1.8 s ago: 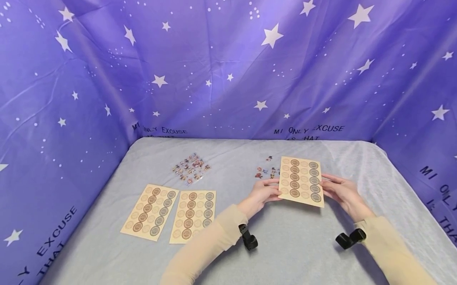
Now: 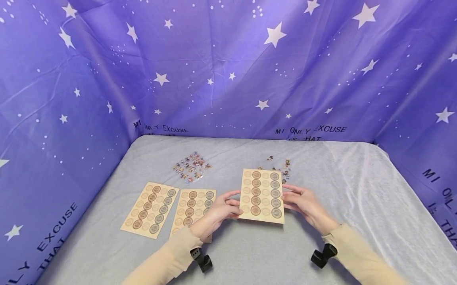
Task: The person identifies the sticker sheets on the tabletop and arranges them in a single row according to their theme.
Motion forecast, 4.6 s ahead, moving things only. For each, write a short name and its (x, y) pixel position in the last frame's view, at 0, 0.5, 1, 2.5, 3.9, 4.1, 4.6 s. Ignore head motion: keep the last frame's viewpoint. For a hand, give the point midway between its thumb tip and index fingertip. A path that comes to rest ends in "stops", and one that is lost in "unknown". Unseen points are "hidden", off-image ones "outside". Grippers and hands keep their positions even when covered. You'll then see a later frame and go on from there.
tan sheet of round stickers: (262, 195) (254, 201) (247, 205) (238, 213) (238, 217) stops
left hand: (245, 202) (237, 208) (230, 212) (222, 221) (227, 212) (232, 203) (242, 188)
right hand: (285, 193) (278, 198) (271, 203) (261, 211) (271, 207) (278, 201) (289, 191)

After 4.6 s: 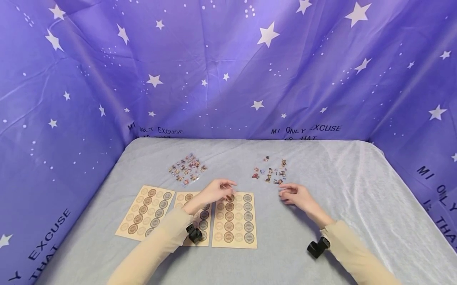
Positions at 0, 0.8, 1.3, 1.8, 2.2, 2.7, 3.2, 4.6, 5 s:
clear sheet with sparse cartoon stickers: (270, 170) (270, 170) (270, 170) (270, 170) (270, 170) (270, 169) (271, 168) (275, 186) (277, 191)
left hand: (238, 189) (249, 177) (253, 170) (257, 168) (255, 168) (255, 169) (256, 167) (261, 183) (263, 190)
right hand: (285, 192) (293, 181) (294, 175) (294, 173) (293, 173) (292, 173) (291, 175) (298, 192) (300, 197)

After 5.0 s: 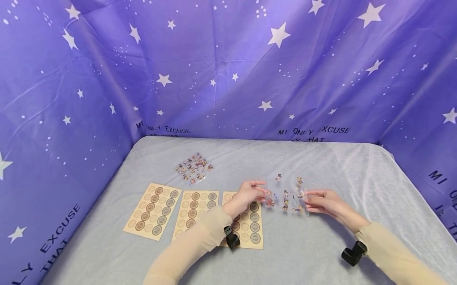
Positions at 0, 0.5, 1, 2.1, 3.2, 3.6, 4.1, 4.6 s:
clear sheet with sparse cartoon stickers: (285, 192) (287, 200) (290, 209) (291, 219) stops
left hand: (270, 191) (271, 198) (273, 207) (273, 217) (251, 200) (235, 194) (209, 188) (189, 181)
right hand: (307, 199) (312, 206) (314, 214) (314, 225) (307, 211) (294, 200) (282, 190) (260, 182)

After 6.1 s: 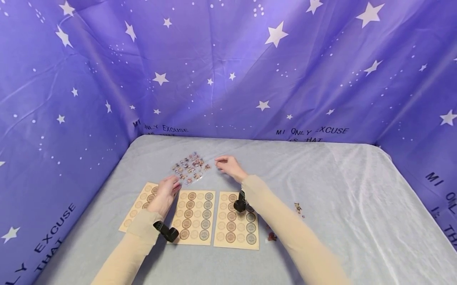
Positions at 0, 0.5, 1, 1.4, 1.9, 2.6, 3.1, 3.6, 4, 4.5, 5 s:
clear sheet with dense cartoon stickers: (191, 168) (191, 168) (190, 169) (190, 170) (193, 171) (201, 172) (207, 172) (216, 173) (228, 174) (241, 176) (255, 179)
left hand: (180, 177) (178, 176) (179, 177) (178, 178) (181, 178) (187, 177) (193, 177) (202, 178) (213, 178) (227, 179) (240, 181)
right hand: (217, 162) (211, 162) (210, 164) (213, 165) (215, 168) (223, 171) (230, 172) (240, 175) (252, 178) (268, 181) (282, 185)

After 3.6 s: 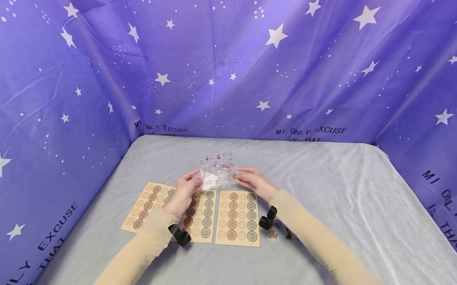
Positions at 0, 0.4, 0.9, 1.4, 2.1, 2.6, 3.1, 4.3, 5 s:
clear sheet with dense cartoon stickers: (218, 171) (229, 172) (243, 173) (256, 177) (279, 182) (292, 187) (309, 195) (331, 208) (337, 215)
left hand: (203, 177) (214, 177) (228, 177) (241, 179) (263, 184) (276, 189) (292, 195) (314, 208) (320, 215)
right hand: (241, 174) (253, 177) (268, 179) (282, 183) (306, 191) (322, 196) (341, 204) (366, 219) (373, 226)

